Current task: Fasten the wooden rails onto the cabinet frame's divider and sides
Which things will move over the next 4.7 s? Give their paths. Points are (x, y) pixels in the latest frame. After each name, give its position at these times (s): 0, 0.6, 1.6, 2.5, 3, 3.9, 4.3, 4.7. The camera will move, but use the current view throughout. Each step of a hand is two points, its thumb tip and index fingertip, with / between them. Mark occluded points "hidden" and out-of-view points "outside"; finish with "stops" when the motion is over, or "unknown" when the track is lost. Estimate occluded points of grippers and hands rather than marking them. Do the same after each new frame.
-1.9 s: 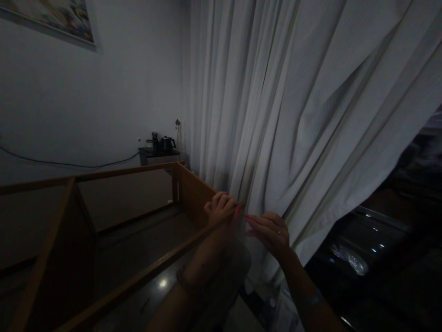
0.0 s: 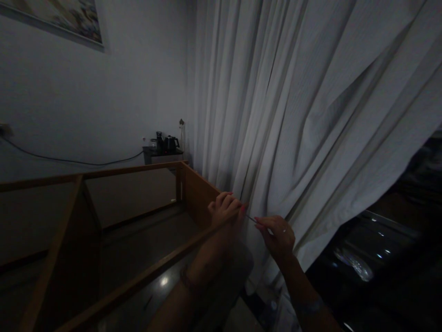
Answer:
small metal hex key: (253, 219) (252, 220) (249, 221) (252, 219) (253, 221) (255, 221) (259, 230) hidden
left hand: (241, 208)/(244, 211) (241, 208)/(243, 212) (241, 208)/(243, 212) (241, 207)/(243, 211) (241, 207)/(244, 211) (239, 214)/(242, 204) (244, 215)/(231, 193) (228, 257)/(206, 229)
right hand: (257, 223)/(256, 225) (257, 223)/(255, 214) (256, 228)/(248, 226) (255, 225)/(259, 220) (257, 221)/(255, 237) (261, 224)/(258, 239) (267, 233)/(262, 249) (257, 259)/(252, 276)

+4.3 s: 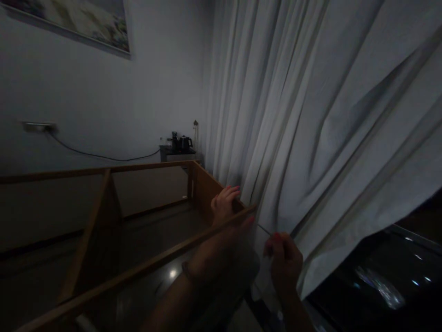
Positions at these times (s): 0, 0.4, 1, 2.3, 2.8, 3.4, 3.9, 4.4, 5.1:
left hand: (252, 216)/(239, 193) (233, 255)/(214, 226) outside outside unknown
right hand: (274, 235)/(269, 251) (263, 261)/(257, 277) outside unknown

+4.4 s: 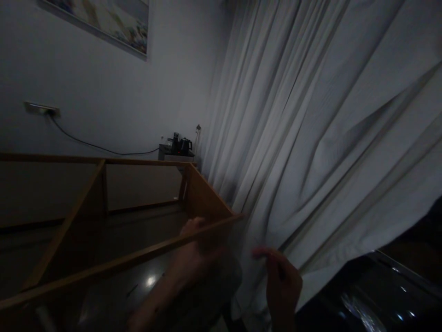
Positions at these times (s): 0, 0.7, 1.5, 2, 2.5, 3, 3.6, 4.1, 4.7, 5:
left hand: (221, 247)/(209, 228) (234, 219)/(233, 220) (232, 213)/(236, 220) stops
right hand: (265, 254)/(253, 255) (250, 237)/(239, 238) (250, 236)/(238, 237) (251, 234)/(238, 232) (249, 236)/(239, 235) (252, 239)/(250, 227) (249, 232)/(243, 246) (248, 240)/(241, 234) (243, 244)/(239, 236) (254, 228)/(243, 224)

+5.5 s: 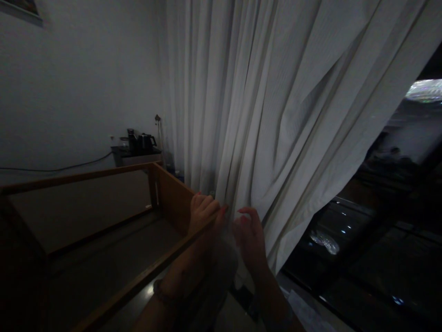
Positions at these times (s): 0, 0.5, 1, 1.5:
right hand: (243, 216)/(237, 215) (236, 229)/(238, 220) (236, 225)/(239, 233) (237, 224)/(238, 224)

